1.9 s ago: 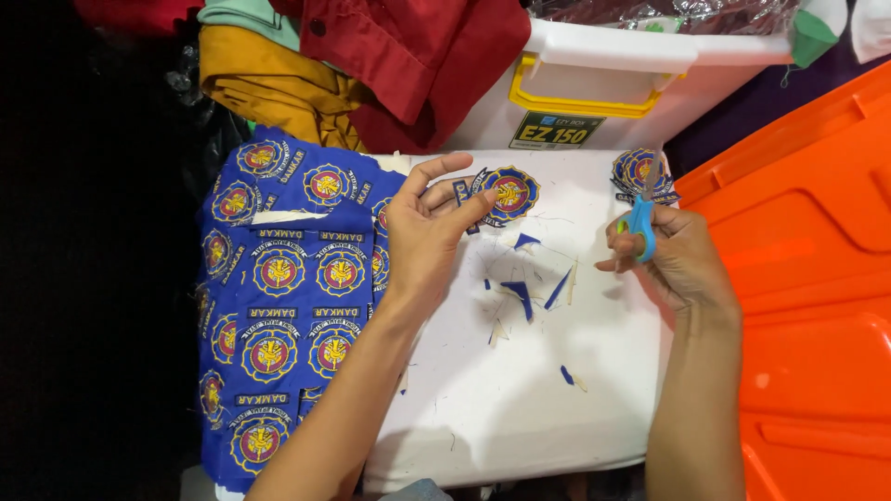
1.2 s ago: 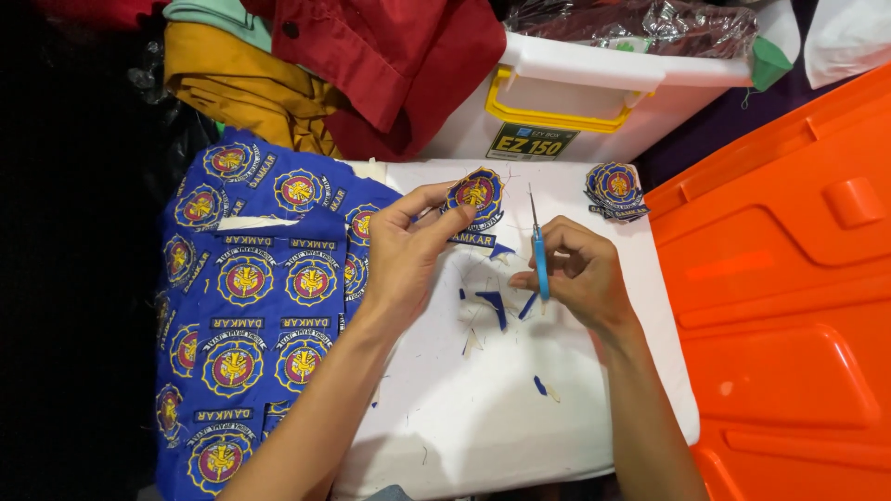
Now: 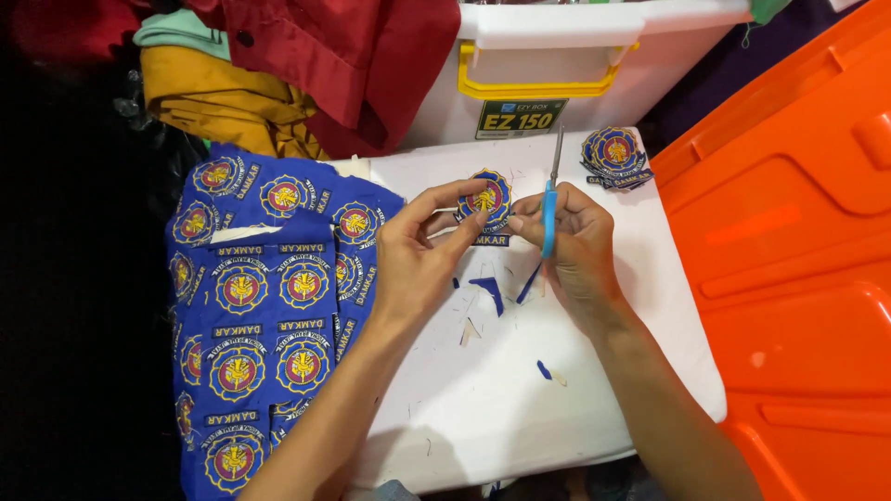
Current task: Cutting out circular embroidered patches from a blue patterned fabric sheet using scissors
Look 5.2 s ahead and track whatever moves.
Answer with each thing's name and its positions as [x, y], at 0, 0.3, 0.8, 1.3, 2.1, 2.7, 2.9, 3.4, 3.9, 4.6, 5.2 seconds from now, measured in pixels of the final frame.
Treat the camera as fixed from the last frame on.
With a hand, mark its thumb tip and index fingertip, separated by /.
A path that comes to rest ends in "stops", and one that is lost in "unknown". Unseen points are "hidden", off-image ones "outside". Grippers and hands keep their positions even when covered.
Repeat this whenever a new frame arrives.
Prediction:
blue-handled scissors: [551, 191] [543, 202] [509, 224] [551, 188] [493, 247] [503, 228] [501, 231] [500, 229] [555, 195] [591, 184] [566, 197]
cut-out round DAMKAR emblem patch: [486, 205] [499, 199] [478, 208] [492, 206] [454, 187] [459, 179] [454, 180] [458, 178] [474, 187] [535, 172] [497, 203]
left hand: [483, 213]/[477, 182] [487, 212]/[494, 197] [487, 217]/[488, 206] [471, 201]/[476, 199] [434, 180]/[443, 182] [436, 181]/[447, 182] [432, 182]/[443, 184] [435, 181]/[446, 183] [451, 191]/[458, 190] [498, 250]/[487, 266] [475, 207]/[463, 180]
right hand: [507, 216]/[532, 218] [506, 227]/[539, 229] [489, 241]/[521, 244] [512, 219]/[543, 220] [490, 266]/[511, 309] [525, 233]/[523, 288] [521, 234]/[518, 292] [510, 238]/[516, 290] [513, 217]/[524, 223] [550, 192]/[589, 219] [518, 214]/[555, 233]

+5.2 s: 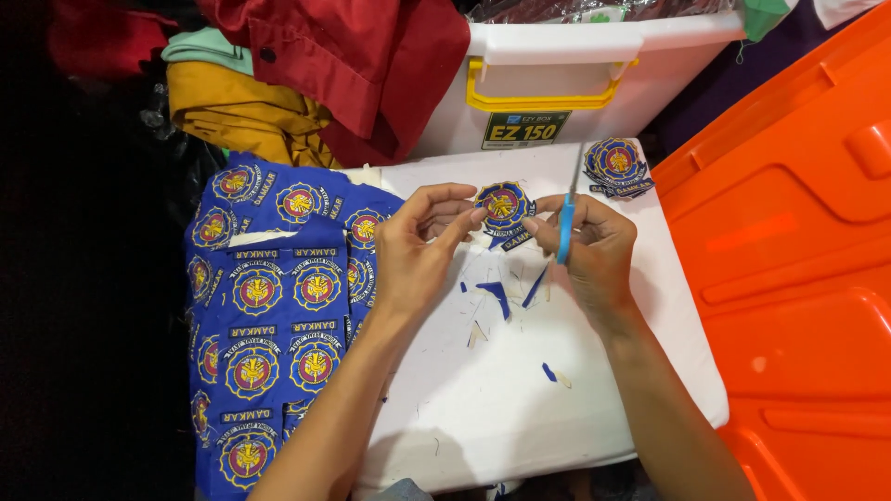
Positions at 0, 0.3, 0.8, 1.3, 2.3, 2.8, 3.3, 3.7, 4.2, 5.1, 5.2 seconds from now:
blue-handled scissors: [569, 206] [567, 205] [545, 218] [552, 209] [505, 249] [507, 247] [549, 213] [590, 191] [569, 201] [550, 206] [551, 206]
cut-out round DAMKAR emblem patch: [504, 212] [509, 218] [500, 228] [500, 229] [493, 213] [494, 214] [505, 220] [543, 196] [519, 212] [515, 223] [515, 223]
left hand: [483, 215]/[472, 189] [486, 218]/[477, 197] [479, 208]/[484, 202] [478, 210]/[479, 211] [462, 197]/[468, 197] [462, 198]/[468, 198] [479, 210]/[485, 213] [518, 267]/[484, 293] [493, 230]/[473, 209] [493, 224]/[493, 221] [492, 222]/[491, 219]
right hand: [524, 222]/[559, 241] [528, 220]/[565, 240] [516, 228]/[545, 250] [516, 223]/[552, 245] [491, 276]/[519, 304] [498, 274]/[523, 301] [508, 231]/[547, 247] [556, 204]/[591, 230] [531, 217]/[568, 240] [522, 220]/[554, 238] [523, 220]/[554, 238]

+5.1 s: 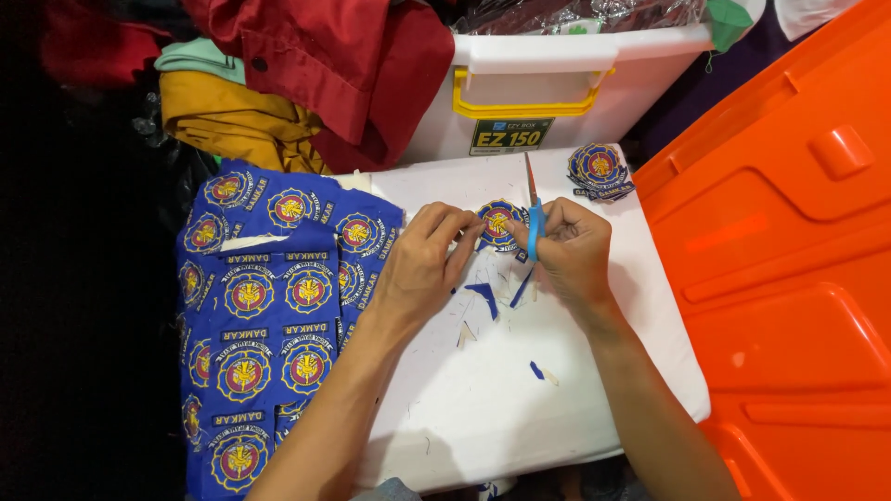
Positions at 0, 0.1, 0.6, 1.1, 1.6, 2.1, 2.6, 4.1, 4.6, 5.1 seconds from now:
blue-handled scissors: [535, 209] [536, 209] [533, 208] [517, 249] [496, 249] [499, 244] [505, 245] [533, 212] [511, 250] [485, 253]
cut-out round DAMKAR emblem patch: [501, 225] [501, 225] [500, 227] [485, 220] [483, 213] [483, 211] [478, 208] [500, 237] [474, 208] [473, 205]
left hand: [479, 226]/[479, 223] [478, 224]/[477, 221] [473, 218]/[477, 222] [448, 205]/[455, 214] [445, 202]/[452, 212] [443, 201]/[453, 211] [440, 197]/[448, 209] [471, 222]/[480, 228] [442, 198]/[450, 202] [437, 194]/[445, 199]
right hand: [508, 223]/[539, 240] [509, 222]/[539, 240] [503, 224]/[535, 240] [504, 283]/[535, 303] [483, 268]/[514, 299] [499, 256]/[520, 300] [508, 260]/[526, 299] [498, 238]/[526, 249] [515, 269]/[526, 302] [503, 255]/[507, 309]

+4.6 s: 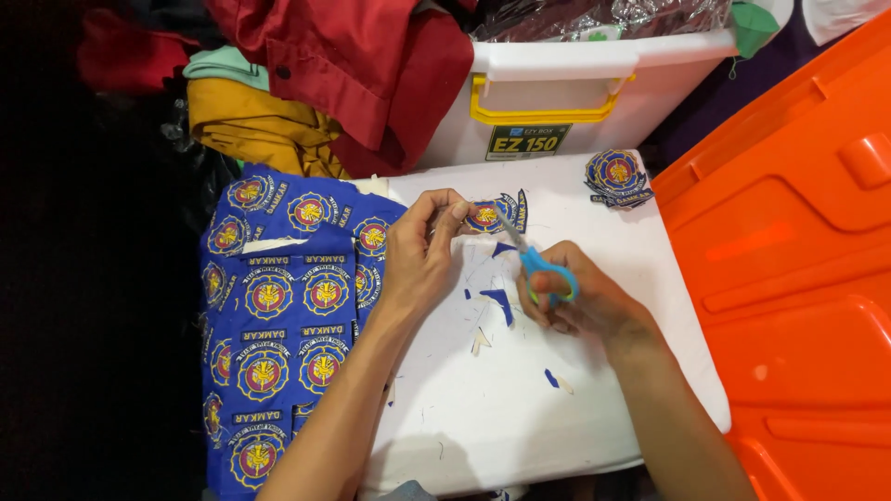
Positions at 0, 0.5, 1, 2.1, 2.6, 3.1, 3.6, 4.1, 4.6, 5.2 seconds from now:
blue-handled scissors: [528, 256] [501, 259] [503, 254] [584, 206] [608, 198] [579, 204] [548, 222] [539, 229] [543, 225] [555, 216]
cut-out round DAMKAR emblem patch: [491, 214] [491, 211] [493, 207] [531, 216] [550, 203] [512, 220] [506, 249] [499, 257] [506, 256] [510, 267]
left hand: [459, 204]/[467, 208] [454, 199]/[462, 204] [457, 200]/[464, 205] [502, 229]/[500, 229] [509, 247]/[495, 273] [491, 236]/[489, 210] [510, 240]/[502, 205] [494, 226]/[496, 227] [502, 249]/[497, 221] [503, 246]/[510, 221]
right hand: [532, 276]/[542, 309] [520, 261]/[523, 315] [530, 253]/[524, 310] [551, 217]/[586, 243] [571, 203]/[597, 233] [531, 217]/[565, 249] [510, 237]/[552, 257] [503, 244]/[538, 264] [511, 238]/[544, 258] [512, 246]/[545, 246]

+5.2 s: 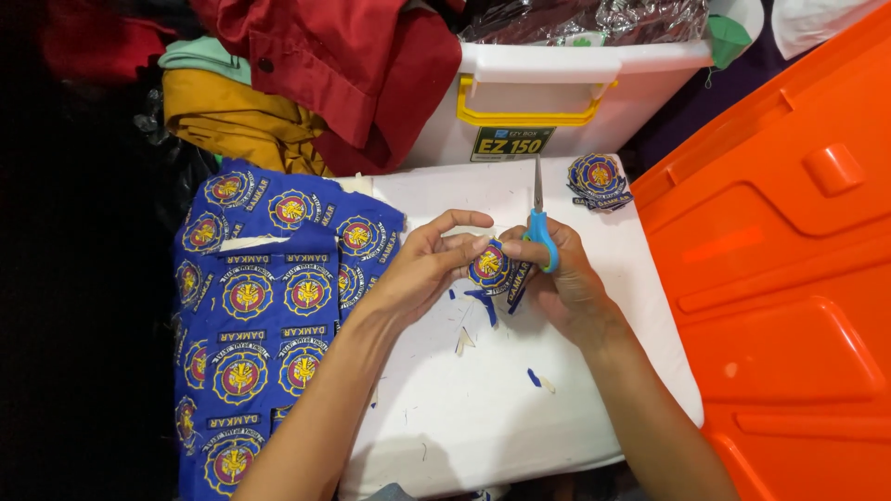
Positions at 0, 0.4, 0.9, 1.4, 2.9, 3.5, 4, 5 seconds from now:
blue-handled scissors: [539, 217] [544, 214] [536, 218] [539, 216] [499, 253] [500, 254] [501, 253] [573, 198]
cut-out round DAMKAR emblem patch: [494, 267] [502, 255] [500, 256] [497, 255] [478, 232] [478, 233] [479, 233] [519, 221]
left hand: [487, 246]/[493, 222] [494, 240]/[493, 221] [481, 234]/[481, 225] [485, 235]/[487, 231] [462, 217]/[460, 210] [460, 213]/[460, 210] [463, 216]/[462, 210] [489, 261]/[480, 242]
right hand: [496, 246]/[528, 246] [504, 235]/[530, 243] [492, 240]/[526, 254] [497, 234]/[533, 249] [485, 289]/[517, 300] [485, 288]/[517, 301] [485, 289]/[517, 300] [534, 213]/[566, 238]

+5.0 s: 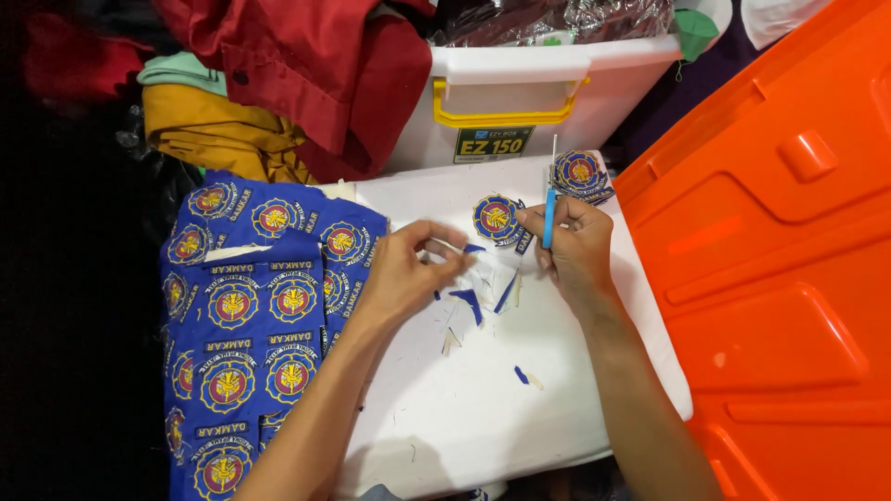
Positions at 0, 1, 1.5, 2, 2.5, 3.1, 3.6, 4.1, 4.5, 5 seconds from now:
blue-handled scissors: [551, 195] [511, 225] [502, 234] [503, 229] [491, 257] [486, 257] [486, 258] [487, 256] [494, 252] [482, 257]
cut-out round DAMKAR emblem patch: [500, 220] [482, 257] [480, 265] [477, 261] [455, 240] [452, 237] [452, 236] [453, 234] [452, 229] [455, 224]
left hand: [471, 260]/[463, 242] [477, 243]/[478, 236] [477, 246]/[471, 242] [471, 244]/[467, 243] [446, 224]/[443, 224] [443, 223]/[440, 224] [443, 222]/[439, 221] [443, 221]/[440, 222] [437, 219]/[436, 218] [434, 214]/[435, 208]
right hand: [514, 212]/[547, 235] [486, 244]/[513, 259] [475, 253]/[510, 265] [480, 248]/[509, 261] [477, 290]/[509, 308] [477, 283]/[505, 307] [478, 283]/[505, 308] [480, 276]/[506, 305] [490, 273]/[514, 301] [479, 273]/[500, 308]

